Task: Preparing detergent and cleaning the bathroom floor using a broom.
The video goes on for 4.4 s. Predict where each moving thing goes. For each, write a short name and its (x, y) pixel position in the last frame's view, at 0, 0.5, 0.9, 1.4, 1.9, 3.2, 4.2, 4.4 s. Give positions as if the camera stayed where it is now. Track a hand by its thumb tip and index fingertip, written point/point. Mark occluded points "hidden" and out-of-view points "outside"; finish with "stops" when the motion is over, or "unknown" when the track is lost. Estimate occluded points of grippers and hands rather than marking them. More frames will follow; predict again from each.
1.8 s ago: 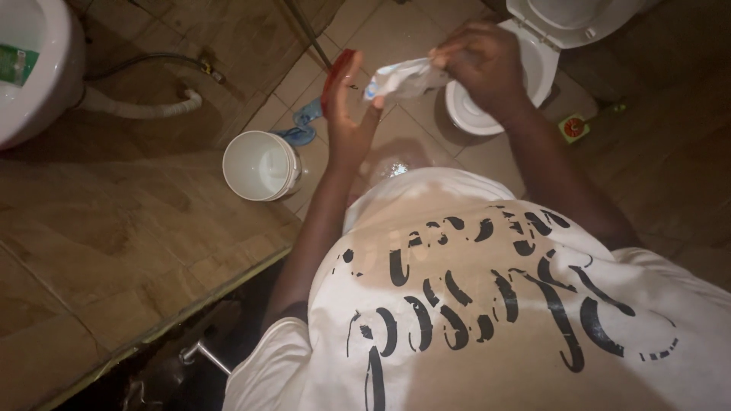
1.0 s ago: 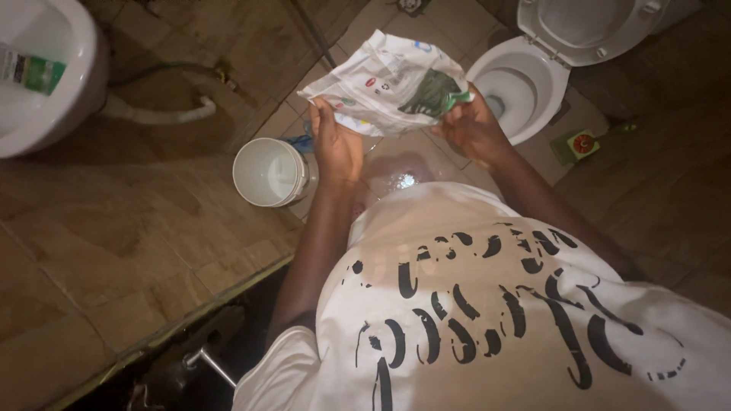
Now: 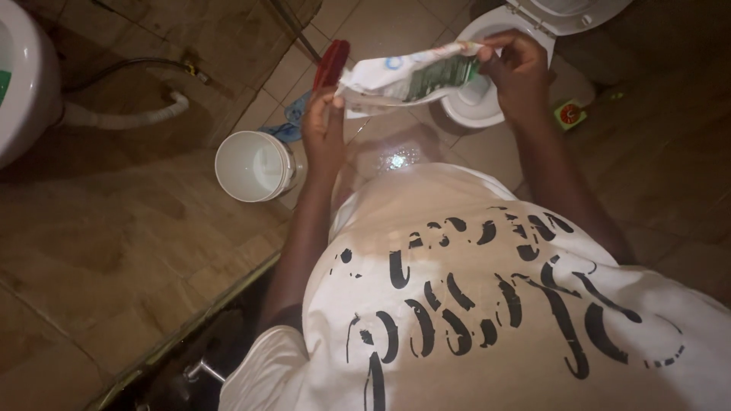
white and green detergent bag: (409, 78) (403, 64) (372, 87) (393, 99) (427, 68) (396, 89) (403, 102) (411, 115)
left hand: (340, 99)/(344, 95) (341, 78)/(344, 77) (311, 102)/(309, 97) (333, 106)/(332, 101) (301, 103)/(301, 83) (317, 127)/(339, 121) (356, 126)/(360, 113) (370, 133)/(375, 118)
right hand: (477, 54)/(481, 40) (473, 65)/(461, 66) (414, 102)/(410, 85) (413, 102)/(412, 88) (458, 71)/(453, 58) (435, 89)/(427, 77) (419, 121)/(424, 98) (407, 142)/(408, 121)

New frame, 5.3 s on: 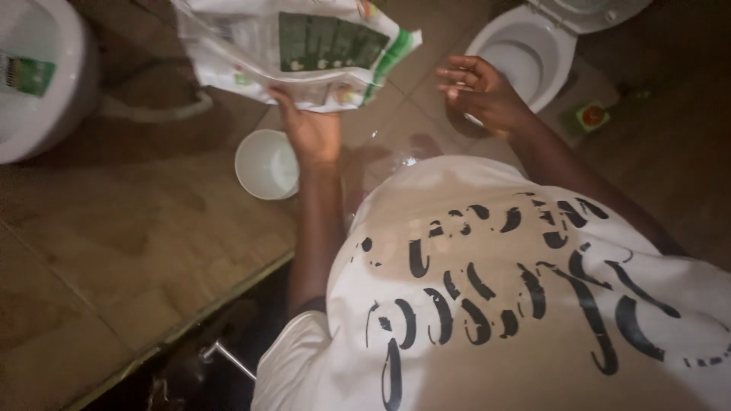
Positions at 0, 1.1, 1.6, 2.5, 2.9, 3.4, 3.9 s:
white and green detergent bag: (297, 51) (413, 73) (426, 56) (440, 66) (412, 73) (390, 107) (421, 87)
left hand: (268, 95)/(282, 57) (374, 109)/(375, 93) (351, 81)/(344, 66) (393, 98)/(378, 60) (363, 127)/(357, 106) (363, 133)/(361, 135) (362, 105)/(355, 100)
right hand: (449, 95)/(450, 61) (472, 90)/(473, 65) (466, 90)/(467, 68) (446, 103)/(436, 95) (465, 89)/(464, 64) (443, 116)/(450, 86) (456, 113)/(438, 106)

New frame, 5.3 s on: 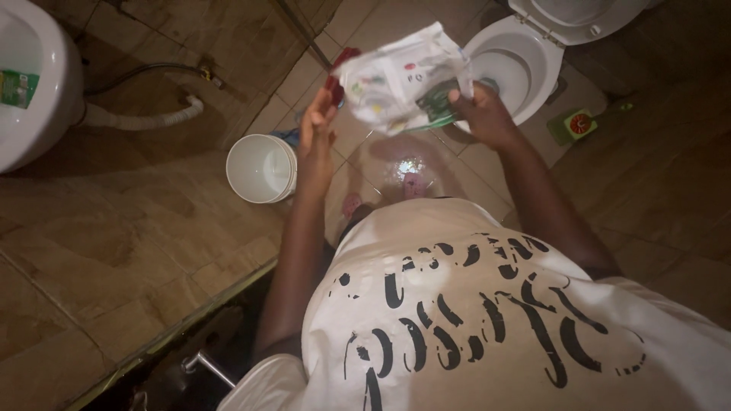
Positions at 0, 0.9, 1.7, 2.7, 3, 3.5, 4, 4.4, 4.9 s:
white and green detergent bag: (405, 80) (395, 49) (421, 45) (391, 64) (406, 64) (395, 76) (411, 82) (405, 96) (426, 95)
left hand: (315, 116)/(317, 89) (309, 125)/(322, 107) (318, 125)/(337, 112) (321, 123)/(340, 110) (321, 126)/(340, 113) (323, 120)/(342, 109) stops
right hand: (453, 91)/(443, 95) (452, 75)/(447, 71) (459, 71)/(448, 66) (429, 95)/(422, 88) (432, 91)/(427, 83) (434, 94)/(433, 98) (443, 99)/(433, 94) (429, 112)/(425, 103) (456, 96)/(446, 87)

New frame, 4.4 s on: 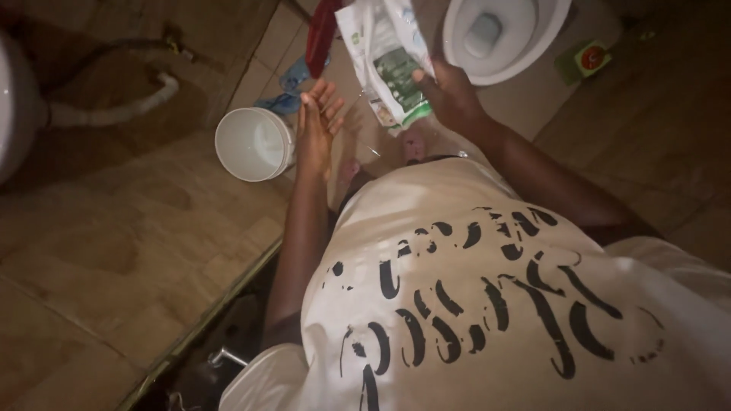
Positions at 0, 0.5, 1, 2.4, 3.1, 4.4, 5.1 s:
white and green detergent bag: (386, 59) (410, 54) (392, 59) (372, 71) (385, 63) (382, 83) (418, 81)
left hand: (301, 98)/(319, 82) (304, 95)/(323, 80) (317, 100)/(334, 90) (316, 106)/(335, 97) (344, 49)/(330, 13) (321, 58)/(338, 38) (402, 60)/(426, 55)
right hand: (415, 74)/(410, 63) (444, 52)/(431, 41) (415, 74)/(411, 71) (406, 101)/(405, 103) (415, 112)/(412, 90) (451, 78)/(402, 94) (454, 110)/(449, 100)

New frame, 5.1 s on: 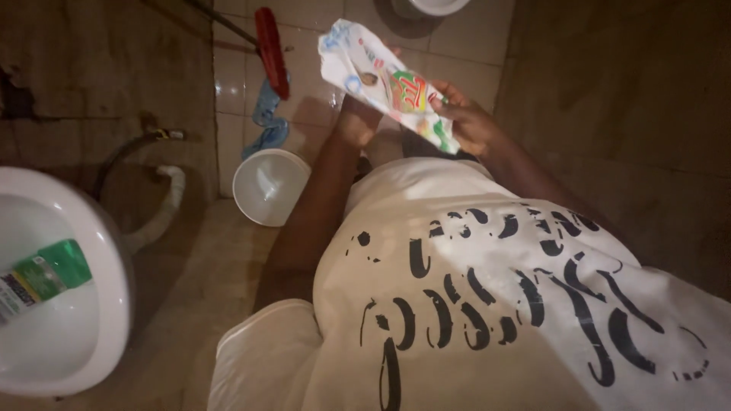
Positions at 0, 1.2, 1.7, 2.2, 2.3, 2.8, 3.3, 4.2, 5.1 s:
white and green detergent bag: (388, 85) (442, 25) (481, 9) (427, 16) (421, 16) (395, 24) (394, 19) (437, 7) outside
left hand: (365, 71)/(384, 55) (332, 91)/(339, 84) (318, 88)/(325, 79) (345, 84)/(350, 77) (343, 86)/(349, 78) (364, 82)/(366, 69) (320, 85)/(323, 75) (340, 42)/(345, 36) outside
right hand: (434, 101)/(424, 91) (470, 19)/outside (494, 14)/outside (460, 30)/(468, 2) (457, 32)/(464, 1) (437, 55)/(441, 20) (428, 40)/(443, 2) (450, 47)/(455, 23) unknown

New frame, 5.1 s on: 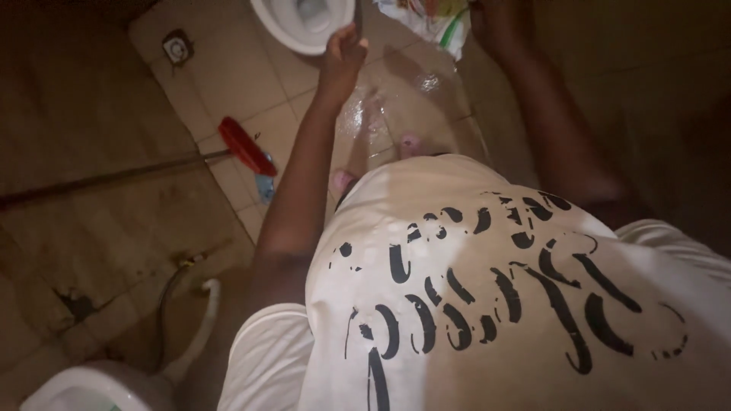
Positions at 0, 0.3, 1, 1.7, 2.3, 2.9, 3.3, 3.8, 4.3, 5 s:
white and green detergent bag: outside outside (449, 1) outside outside outside outside outside outside (400, 23)
left hand: (364, 43)/(353, 23) (388, 10)/outside outside outside outside outside (358, 28)/(329, 2) (360, 43)/(342, 23) (345, 48)/(337, 32) (369, 44)/(359, 20)

